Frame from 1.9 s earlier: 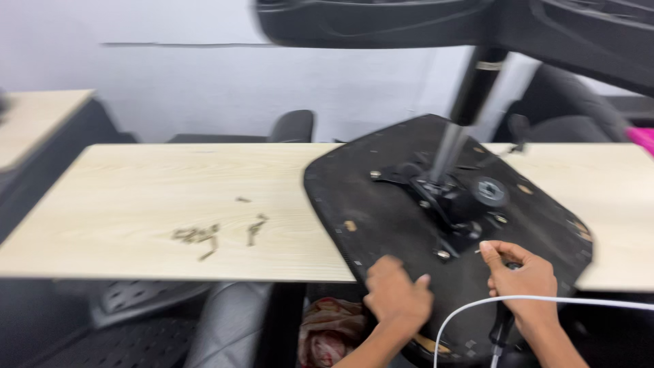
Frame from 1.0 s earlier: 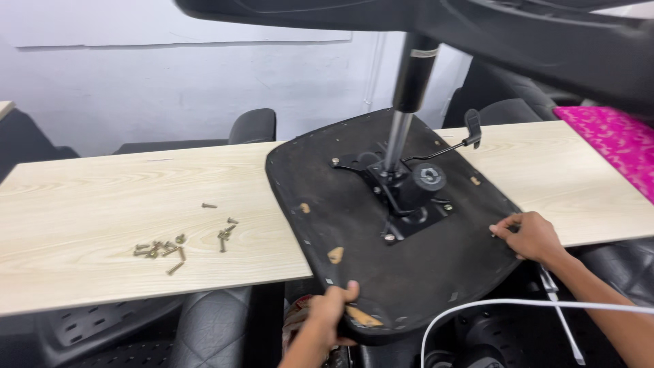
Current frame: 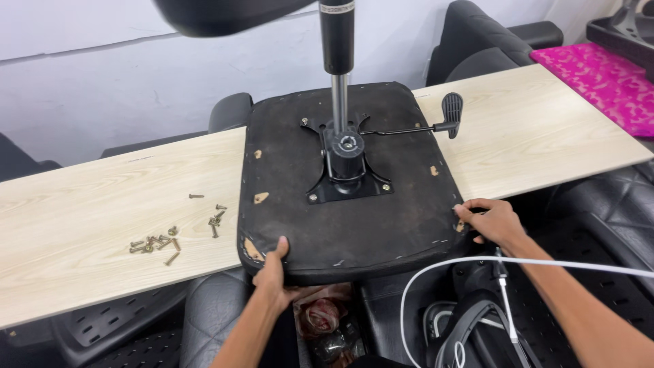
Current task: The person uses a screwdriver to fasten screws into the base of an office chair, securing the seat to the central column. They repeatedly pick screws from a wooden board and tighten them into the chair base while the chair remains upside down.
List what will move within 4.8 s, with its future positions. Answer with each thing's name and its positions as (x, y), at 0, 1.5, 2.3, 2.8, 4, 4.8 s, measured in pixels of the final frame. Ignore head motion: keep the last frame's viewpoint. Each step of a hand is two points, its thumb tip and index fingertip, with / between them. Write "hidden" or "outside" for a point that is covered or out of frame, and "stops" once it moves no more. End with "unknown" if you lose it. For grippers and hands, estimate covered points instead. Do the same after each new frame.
upside-down black office chair: (343, 158) (345, 158) (336, 159) (341, 158) (339, 158) (342, 142)
black-handled screwdriver: (501, 271) (407, 165) (396, 155) hidden hidden (408, 147)
brass-coloured screw: (455, 209) (366, 126) (355, 125) (368, 115) stops
left hand: (283, 239)/(274, 269) (332, 125)/(320, 145) (320, 127)/(310, 127) (323, 128)/(309, 130) (321, 128)/(313, 133) (358, 192)/(355, 191)
right hand: (456, 209)/(457, 214) (365, 125)/(366, 133) (355, 123)/(358, 129) (368, 118)/(374, 117) (369, 117)/(374, 114) (429, 78)/(421, 107)

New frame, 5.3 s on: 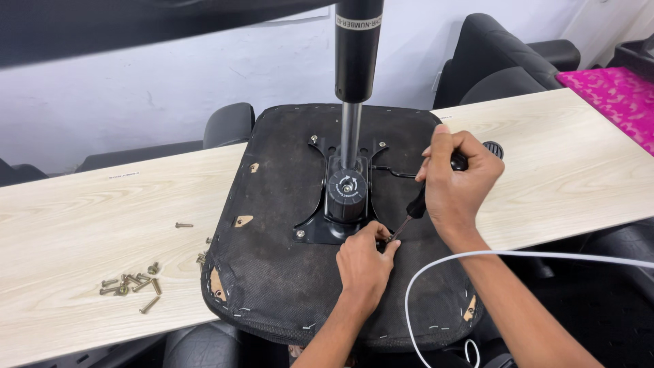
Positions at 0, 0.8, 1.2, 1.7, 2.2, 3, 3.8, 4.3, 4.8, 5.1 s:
black-handled screwdriver: (418, 206) (417, 201) (413, 200) (419, 197) (415, 193) (403, 196) (406, 193) (404, 195) (405, 191) (403, 197)
right hand: (440, 126)/(428, 158) (413, 198)/(429, 154) (412, 199)/(425, 157) (422, 193)/(434, 154) (415, 186)/(429, 148) (400, 188)/(415, 143) (409, 188)/(423, 142) (410, 188)/(430, 143) (408, 184)/(427, 137) (405, 187)/(427, 146)

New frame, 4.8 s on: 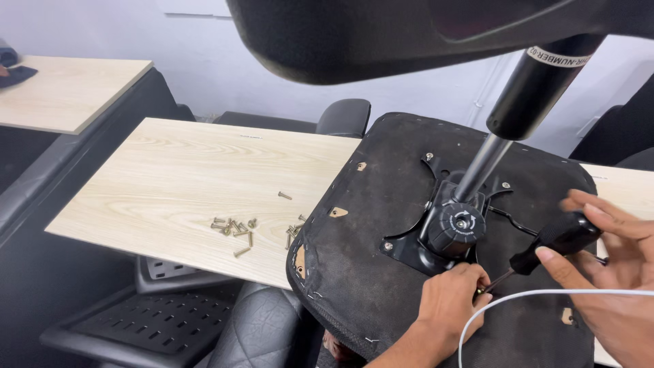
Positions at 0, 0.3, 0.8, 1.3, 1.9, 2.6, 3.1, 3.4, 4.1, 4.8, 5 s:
black-handled screwdriver: (531, 258) (522, 261) (518, 258) (527, 249) (517, 257) (514, 255) (523, 255) (530, 243) (528, 266) (535, 256) (523, 242)
left hand: (487, 297)/(481, 284) (485, 296)/(478, 284) (486, 297)/(480, 284) (482, 292)/(473, 282) (482, 297)/(477, 284) (483, 295)/(478, 280) (481, 290)/(478, 276) (481, 285)/(471, 272) (477, 289)/(470, 275) (473, 285)/(471, 273) (473, 284)/(471, 273)
right hand: (539, 251)/(586, 206) (528, 250)/(578, 216) (519, 245)/(555, 214) (525, 234)/(560, 199) (509, 245)/(552, 205) (511, 241)/(561, 209) (519, 234)/(571, 204) (529, 240)/(566, 194) (516, 248)/(565, 221) (504, 244)/(558, 214) (504, 249)/(550, 206)

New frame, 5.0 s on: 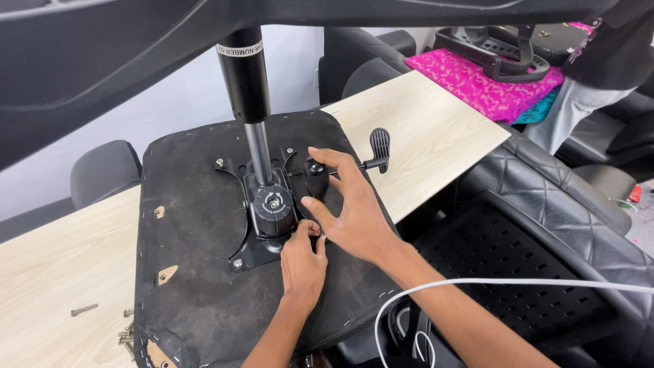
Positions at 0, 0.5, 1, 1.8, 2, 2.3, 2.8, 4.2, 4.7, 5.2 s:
black-handled screwdriver: (317, 189) (313, 181) (328, 184) (323, 186) (320, 184) (323, 187) (331, 188) (332, 196) (329, 200) (324, 196)
left hand: (321, 238)/(315, 230) (330, 238)/(315, 226) (323, 242)/(315, 224) (323, 239)/(314, 227) (325, 239)/(314, 228) (328, 240)/(313, 225) (323, 239)/(311, 223) (329, 267)/(302, 232) (325, 244)/(303, 227) (317, 241)/(307, 230)
right hand: (311, 202)/(315, 154) (297, 191)/(308, 147) (311, 187)/(328, 145) (307, 188)/(319, 144) (312, 194)/(317, 137) (310, 190)/(323, 146) (311, 176)/(340, 143) (317, 185)/(339, 148) (309, 187)/(335, 154) (306, 187)/(330, 156)

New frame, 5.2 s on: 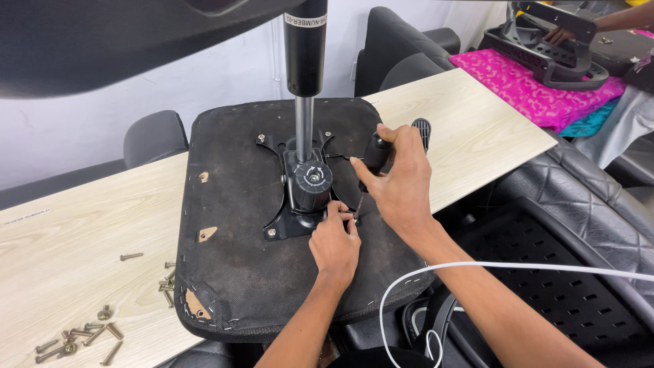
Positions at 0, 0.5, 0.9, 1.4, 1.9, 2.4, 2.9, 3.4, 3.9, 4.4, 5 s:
black-handled screwdriver: (369, 173) (381, 175) (383, 178) (385, 176) (381, 182) (298, 184) (286, 184) (288, 186) (281, 184) (263, 184) (246, 181)
left hand: (351, 221)/(342, 209) (351, 221)/(345, 205) (353, 236)/(346, 215) (354, 236)/(349, 219) (353, 236)/(351, 222) (276, 234)/(267, 233) stops
right hand: (352, 162)/(380, 133) (370, 162)/(402, 133) (371, 164)/(406, 138) (374, 166)/(410, 141) (370, 163)/(401, 140) (295, 183)/(304, 136) (274, 178)/(294, 141) (274, 177)/(300, 145) (264, 180)/(285, 142) (243, 191)/(255, 143) (234, 189)/(227, 144)

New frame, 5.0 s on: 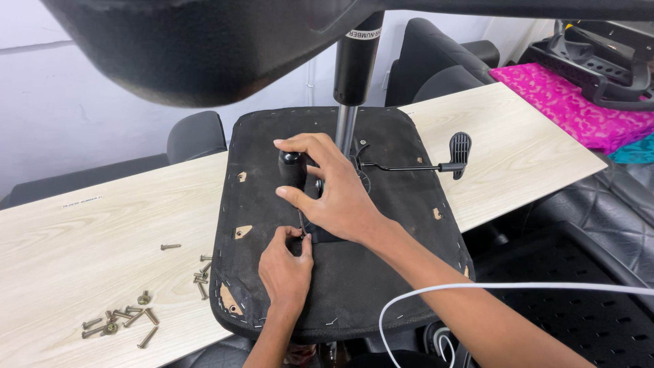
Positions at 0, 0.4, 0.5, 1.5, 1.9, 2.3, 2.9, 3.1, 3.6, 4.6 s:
black-handled screwdriver: (294, 185) (298, 189) (297, 189) (287, 189) (312, 176) (298, 184) (314, 178) (318, 177) (305, 182) (274, 195)
right hand: (282, 192)/(280, 147) (283, 199)/(289, 157) (283, 202)/(284, 158) (278, 202)/(280, 160) (292, 183)/(310, 143) (284, 189)/(289, 152) (297, 185)/(310, 149) (302, 187)/(315, 148) (292, 195)/(298, 158) (286, 235)/(261, 180)

